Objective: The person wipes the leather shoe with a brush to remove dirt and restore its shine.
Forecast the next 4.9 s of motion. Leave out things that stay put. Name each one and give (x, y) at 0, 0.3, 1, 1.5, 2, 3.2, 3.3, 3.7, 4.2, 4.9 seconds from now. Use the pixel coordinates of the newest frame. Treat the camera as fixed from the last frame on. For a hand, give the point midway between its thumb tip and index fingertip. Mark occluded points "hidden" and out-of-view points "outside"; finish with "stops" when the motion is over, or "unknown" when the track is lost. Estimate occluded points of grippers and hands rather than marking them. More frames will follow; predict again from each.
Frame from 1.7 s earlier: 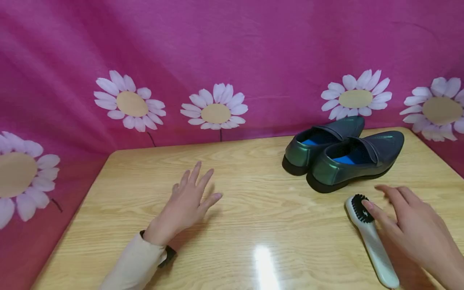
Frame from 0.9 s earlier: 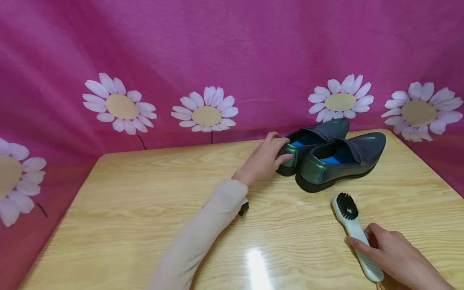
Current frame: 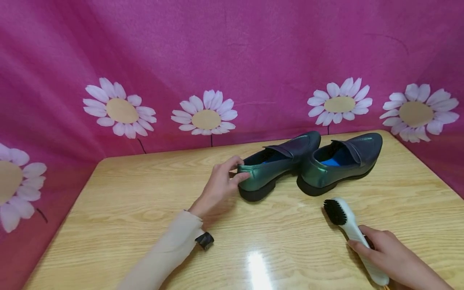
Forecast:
dark green leather loafer: (278, 164) (257, 178) (248, 211) (288, 224) (292, 229) (288, 224) (287, 224) (287, 223) (288, 225) (285, 219)
white shoe brush with black bristles: (356, 237) (353, 237) (364, 216) (307, 252) (264, 250) (246, 257) (249, 246) (246, 249) (242, 254) (239, 257)
left hand: (250, 171) (219, 185) (197, 204) (228, 206) (229, 208) (231, 202) (231, 202) (231, 201) (232, 204) (228, 201)
right hand: (345, 236) (342, 237) (361, 231) (311, 253) (268, 253) (247, 266) (250, 264) (243, 267) stops

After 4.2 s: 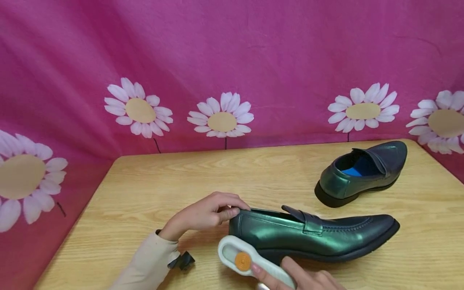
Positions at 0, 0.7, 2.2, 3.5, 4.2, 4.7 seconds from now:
dark green leather loafer: (307, 235) (304, 229) (303, 222) (302, 218) stops
white shoe brush with black bristles: (259, 264) (255, 267) (278, 224) (279, 224) stops
left hand: (247, 209) (243, 206) (246, 202) stops
right hand: (259, 275) (257, 275) (279, 247) (284, 241) stops

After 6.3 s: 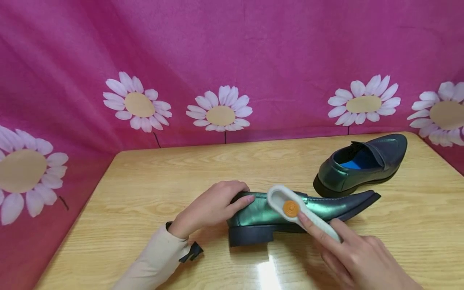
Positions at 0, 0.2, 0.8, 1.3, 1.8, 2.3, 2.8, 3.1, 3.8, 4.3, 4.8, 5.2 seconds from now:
dark green leather loafer: (299, 211) (298, 211) (300, 211) (301, 211) (302, 214) (300, 212) (304, 217) (298, 217) (281, 205) (276, 204) (267, 205) (267, 206)
white shoe brush with black bristles: (304, 216) (286, 244) (301, 223) (304, 217) (306, 213) (320, 205) (303, 224) (313, 212) (301, 225) (302, 225) (314, 212) (293, 227)
left hand: (254, 196) (254, 196) (252, 194) (253, 194) (260, 196) (265, 195) (264, 199) (256, 199) (242, 192) (237, 191) (232, 188) (246, 190)
right hand: (302, 238) (292, 257) (304, 239) (305, 234) (306, 233) (315, 222) (307, 240) (316, 228) (305, 237) (307, 233) (313, 223) (299, 242)

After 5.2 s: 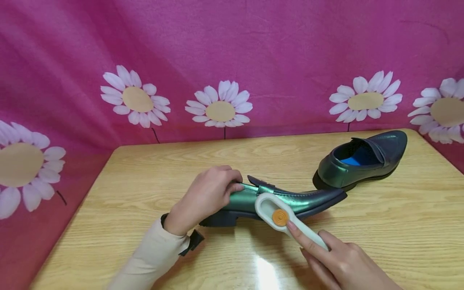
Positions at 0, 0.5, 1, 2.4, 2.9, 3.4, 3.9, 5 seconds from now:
dark green leather loafer: (266, 202) (263, 195) (262, 197) (249, 207) (249, 208) (248, 206) (248, 205) (247, 202)
white shoe brush with black bristles: (292, 224) (313, 204) (325, 198) (305, 220) (314, 213) (317, 224) (332, 223) (350, 216)
left hand: (245, 186) (250, 178) (249, 187) (229, 194) (228, 195) (228, 194) (228, 192) (230, 188)
right hand: (298, 239) (311, 219) (316, 213) (308, 231) (311, 232) (320, 236) (331, 235) (349, 230)

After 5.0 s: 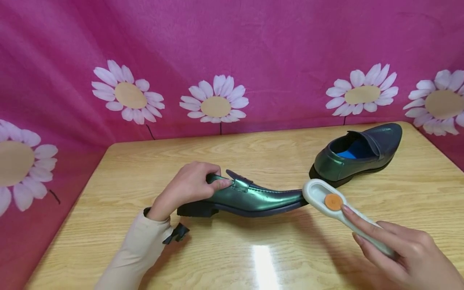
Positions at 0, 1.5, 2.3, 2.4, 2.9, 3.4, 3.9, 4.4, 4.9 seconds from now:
dark green leather loafer: (244, 198) (247, 203) (247, 209) stops
white shoe brush with black bristles: (346, 211) (352, 202) (328, 213) (318, 224) (320, 223) (320, 218) (323, 213) (321, 214) (303, 232)
left hand: (226, 185) (226, 196) unknown
right hand: (344, 225) (350, 207) (326, 220) (323, 224) (320, 227) (321, 224) (320, 221) (319, 223) (307, 236)

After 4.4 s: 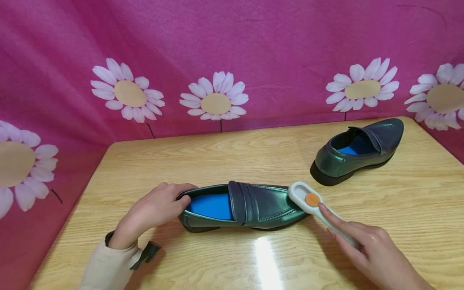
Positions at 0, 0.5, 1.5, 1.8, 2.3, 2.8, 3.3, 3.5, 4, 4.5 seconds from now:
white shoe brush with black bristles: (323, 210) (305, 228) (310, 205) (304, 210) (288, 201) (277, 197) (303, 206) (286, 198) (264, 185) (269, 217)
right hand: (320, 219) (308, 232) (308, 209) (304, 212) (288, 203) (277, 197) (298, 211) (285, 199) (263, 183) (266, 221)

